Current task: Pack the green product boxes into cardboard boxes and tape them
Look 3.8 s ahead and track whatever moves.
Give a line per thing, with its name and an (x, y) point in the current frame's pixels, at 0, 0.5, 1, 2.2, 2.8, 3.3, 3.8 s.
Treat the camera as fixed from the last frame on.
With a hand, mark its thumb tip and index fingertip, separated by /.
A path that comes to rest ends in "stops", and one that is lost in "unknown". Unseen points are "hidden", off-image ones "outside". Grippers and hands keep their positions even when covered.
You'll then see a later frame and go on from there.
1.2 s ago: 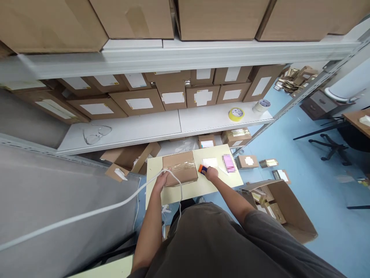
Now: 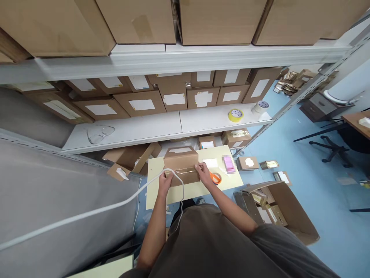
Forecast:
white paper label: (210, 163) (210, 163) (210, 163) (208, 160) (201, 165) (192, 163) (188, 159)
left hand: (175, 170)/(172, 167) (182, 178)/(178, 177) (178, 181)/(175, 180) unknown
right hand: (195, 166)/(195, 164) (205, 176)/(203, 169) (207, 163)/(215, 161) (213, 161)/(214, 165) (206, 162)/(204, 160) (207, 158)/(208, 159) (212, 159)/(206, 156)

